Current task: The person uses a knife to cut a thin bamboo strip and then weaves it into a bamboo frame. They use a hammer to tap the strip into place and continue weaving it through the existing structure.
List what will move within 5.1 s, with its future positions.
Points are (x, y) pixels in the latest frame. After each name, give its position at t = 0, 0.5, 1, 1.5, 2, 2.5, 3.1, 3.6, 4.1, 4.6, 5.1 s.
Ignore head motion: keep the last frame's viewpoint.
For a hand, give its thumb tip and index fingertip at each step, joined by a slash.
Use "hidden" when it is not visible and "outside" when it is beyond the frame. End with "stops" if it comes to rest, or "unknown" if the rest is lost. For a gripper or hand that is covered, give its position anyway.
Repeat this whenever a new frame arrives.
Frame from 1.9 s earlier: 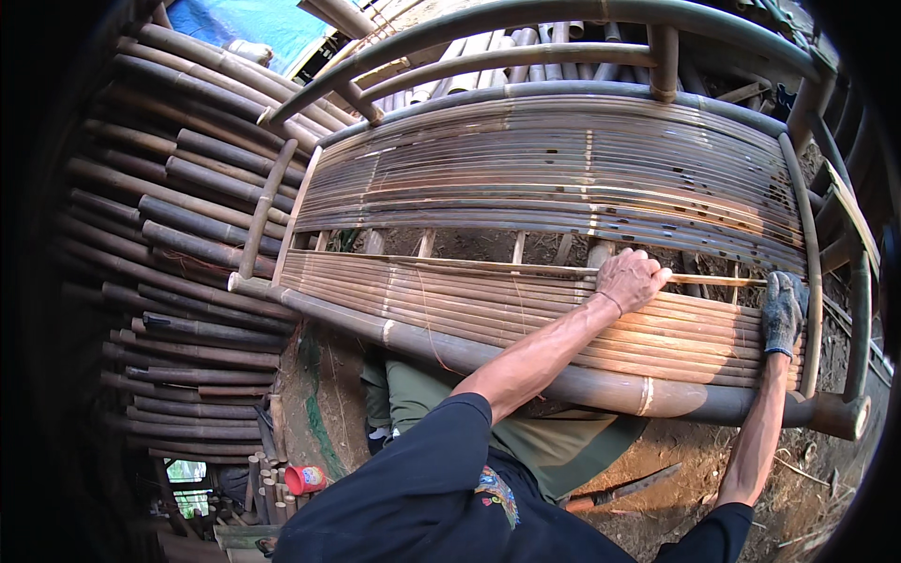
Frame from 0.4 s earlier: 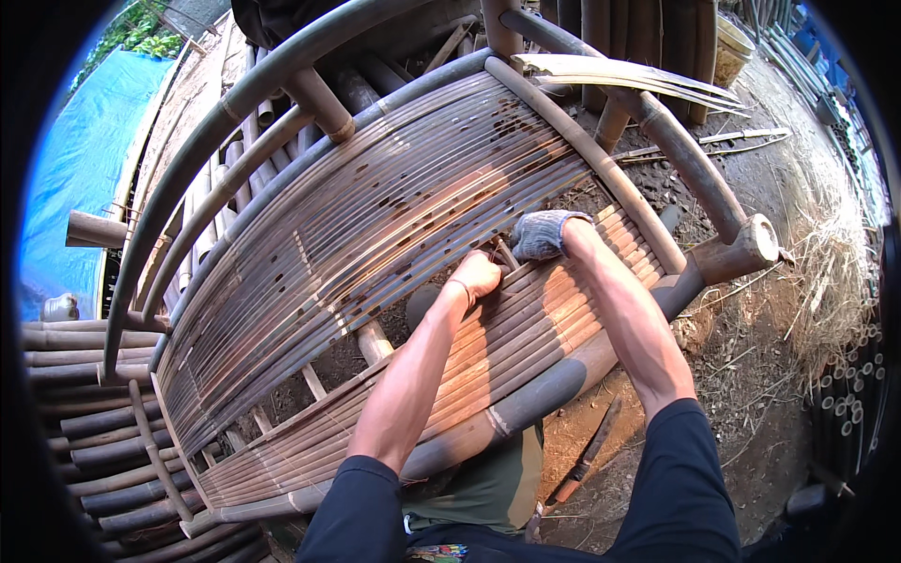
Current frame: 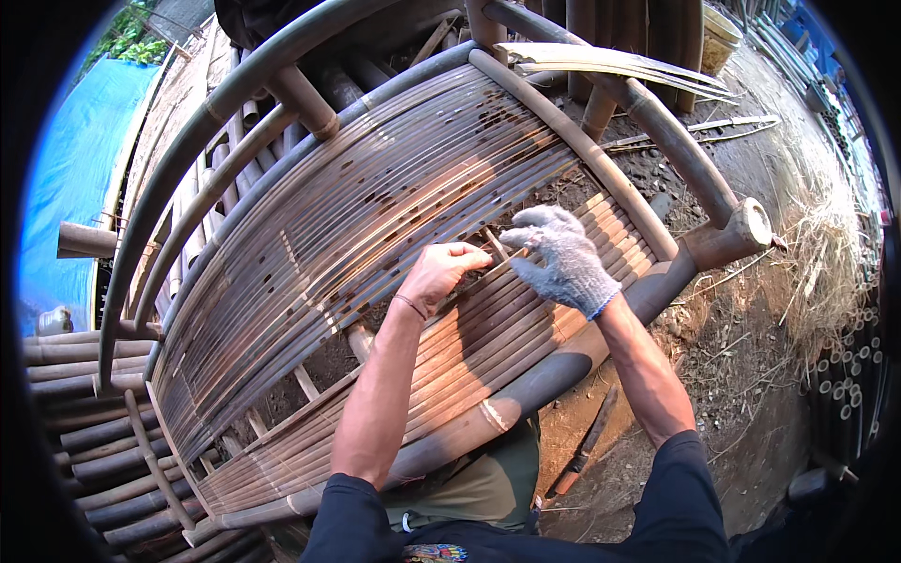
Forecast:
thin copper wire: (510, 258) (637, 291) (659, 329) (551, 245) (524, 264) (561, 234) (552, 287) (593, 303) (543, 274) (504, 250) (514, 250)
left hand: (486, 259)/(488, 261) (489, 248)/(485, 261) (503, 265)/(496, 270) (501, 264)/(486, 248) (506, 264)/(496, 260) (507, 267)/(503, 271) (509, 264)/(504, 265) (490, 271)/(484, 250) (480, 268)/(473, 255) (479, 258)/(469, 259) (511, 253)/(503, 195)
right hand: (518, 255)/(509, 232) (788, 309)/(778, 333) (804, 384)/(800, 398) (551, 256)/(579, 249) (554, 284)/(578, 233) (659, 202)/(651, 246) (578, 319)/(577, 312) (727, 364)/(749, 348) (586, 302)/(600, 269) (508, 234)/(537, 242) (525, 241)/(522, 237)

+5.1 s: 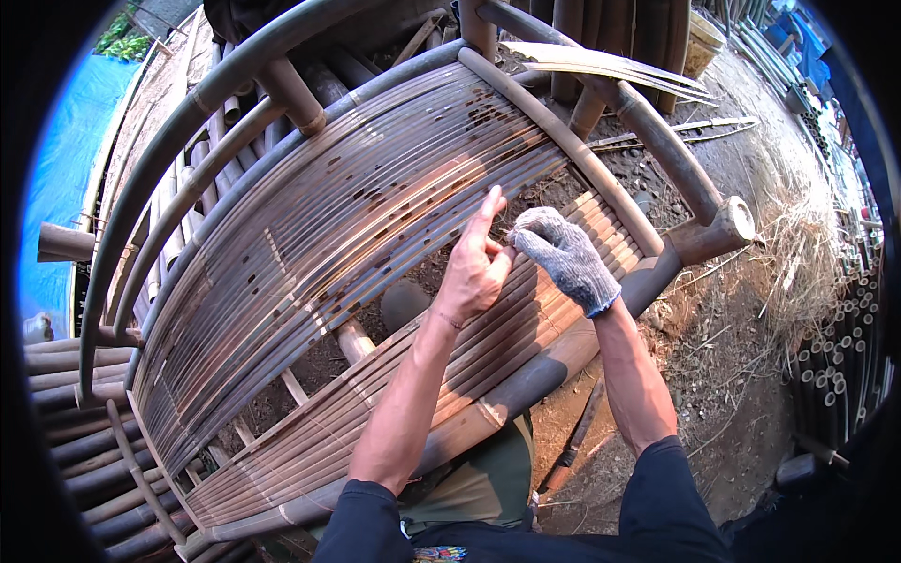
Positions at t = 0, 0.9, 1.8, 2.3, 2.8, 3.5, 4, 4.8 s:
thin copper wire: (508, 246) (529, 243) (517, 251) (520, 250) (513, 249) (518, 248) (522, 243) (541, 246)
left hand: (505, 249)/(498, 191) (515, 251)/(515, 252) (514, 256)/(519, 254) (509, 252)/(514, 251) (510, 254)/(513, 254) (516, 253)/(517, 243) (513, 249)/(515, 250) (519, 258)/(520, 255)
right hand: (520, 237)/(517, 233) (550, 211)/(550, 210) (522, 258)/(518, 244) (526, 259)/(531, 223) (520, 259)/(520, 252) (524, 254)/(528, 248) (526, 250)/(530, 236) (553, 238)/(563, 231)

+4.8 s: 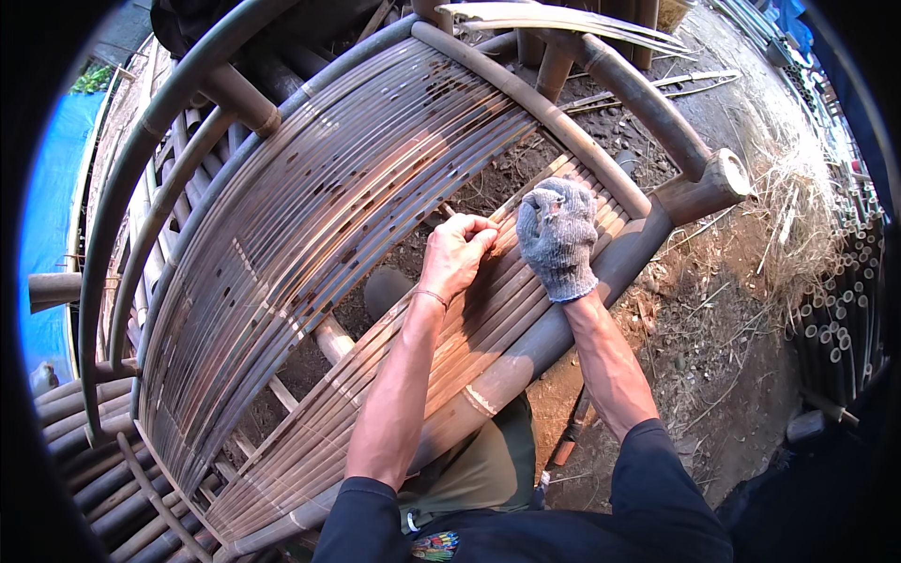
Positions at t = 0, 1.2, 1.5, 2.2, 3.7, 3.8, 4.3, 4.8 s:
thin copper wire: (510, 220) (501, 251) (485, 273) (508, 290) hidden hidden hidden hidden
thin copper wire: hidden hidden hidden (386, 467) (324, 365) (318, 364) (290, 376) (349, 355)
left hand: (491, 233)/(491, 230) (457, 236)/(449, 247) (460, 239)/(455, 245) (358, 414)/(380, 390) (301, 385)/(304, 381) (285, 395)/(290, 388) (277, 408)/(286, 399) (319, 387)/(319, 379)
right hand: (523, 209)/(532, 200) (530, 263)/(537, 263) (511, 295)/(521, 294) (587, 386)/(627, 354) (323, 350)/(330, 342) (317, 346)/(327, 342) (325, 319)/(343, 314) (341, 356)/(348, 352)

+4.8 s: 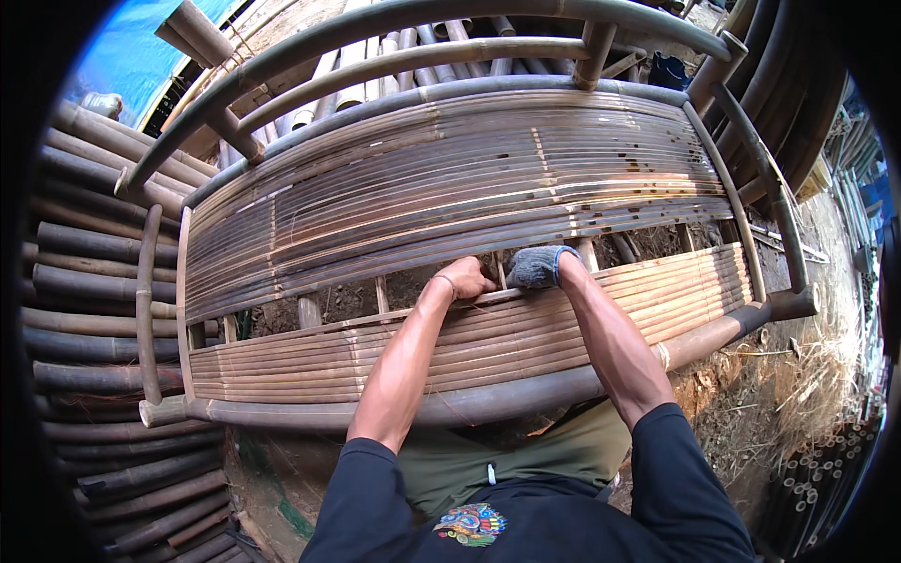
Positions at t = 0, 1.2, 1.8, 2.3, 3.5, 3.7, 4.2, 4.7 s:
thin copper wire: (501, 287) (606, 375) (583, 352) (583, 352) (479, 282) (519, 287) (517, 316) hidden
thin copper wire: (400, 346) (400, 346) (400, 346) (400, 346) (400, 346) (400, 346) (400, 346) (430, 372)
left hand: (494, 290)/(487, 286) (488, 280)/(479, 288) (491, 282)/(478, 294) (490, 289)/(479, 295) (500, 288)/(500, 296) (497, 287)/(497, 296) (498, 290)/(497, 296) (432, 381)/(447, 369)
right hand: (509, 281)/(512, 283) (753, 485)/(744, 497) (735, 390)/(754, 372) (566, 267)/(591, 250) (528, 248)/(526, 273) (536, 278)/(554, 284) (540, 343)/(541, 338) (688, 380)/(721, 365)

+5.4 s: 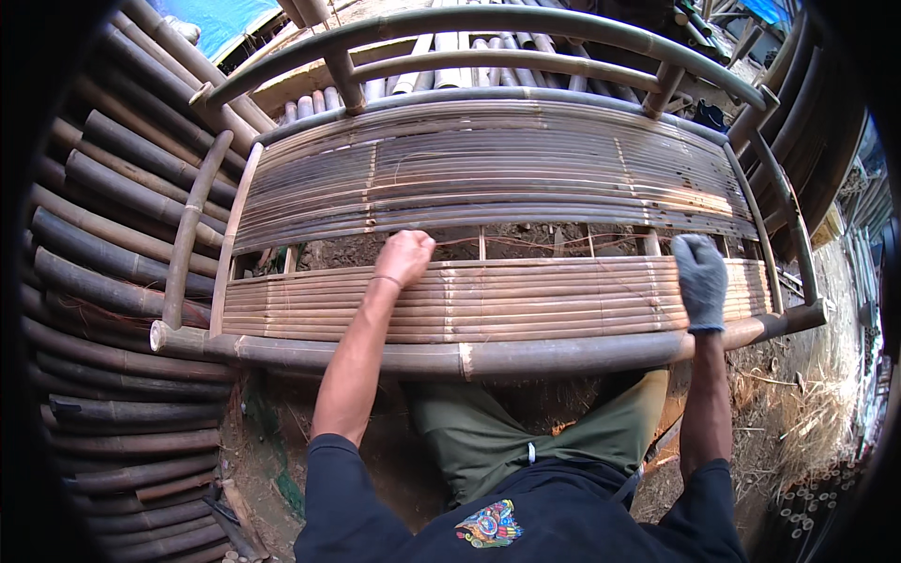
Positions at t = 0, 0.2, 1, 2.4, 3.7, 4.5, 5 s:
thin copper wire: (528, 243) (481, 247) (473, 256) (562, 380) (551, 354) (474, 285) (479, 245)
left hand: (430, 243)/(429, 247) (450, 257)/(446, 260) (466, 251)/(467, 255) (553, 315)/(563, 295) (466, 260)/(469, 247) (452, 235)/(446, 237) (471, 264)/(465, 273)
right hand: (668, 239)/(668, 247) (532, 247)/(535, 250) (484, 260)/(485, 257) (743, 480)/(761, 470) (714, 391)/(736, 370) (490, 301)/(505, 316) (514, 245)/(521, 252)

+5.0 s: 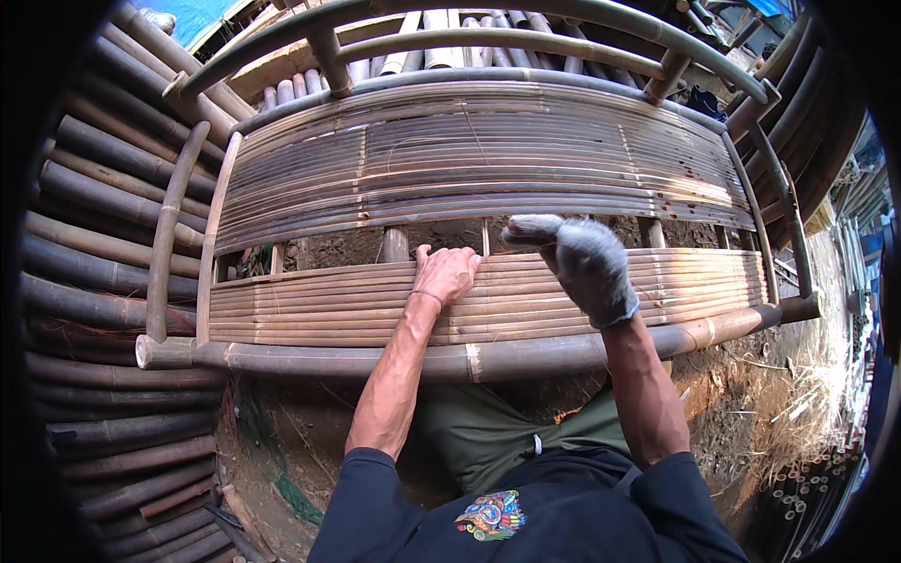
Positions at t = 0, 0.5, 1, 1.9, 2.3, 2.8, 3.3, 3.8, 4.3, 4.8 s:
thin copper wire: (493, 239) (482, 280) (514, 287) (642, 298) hidden hidden hidden hidden hidden hidden
thin copper wire: hidden hidden hidden hidden hidden hidden (270, 336) (316, 247) (303, 265) (259, 274)
left hand: (476, 254)/(468, 263) (482, 257)/(481, 266) (494, 252)/(489, 236) (598, 372)/(600, 330) (641, 375)/(620, 327) (301, 330)/(270, 328) (301, 376)/(281, 345) (278, 266)/(285, 271) (294, 268)/(296, 268) (255, 269)/(264, 275)
right hand: (533, 241)/(538, 248) (491, 312)/(492, 307) (547, 326)/(542, 319) (667, 272)/(678, 242) (735, 319)/(745, 309) (456, 375)/(457, 345) (283, 367)/(280, 354) (393, 223)/(409, 226) (315, 252)/(317, 257) (258, 288)/(266, 271)

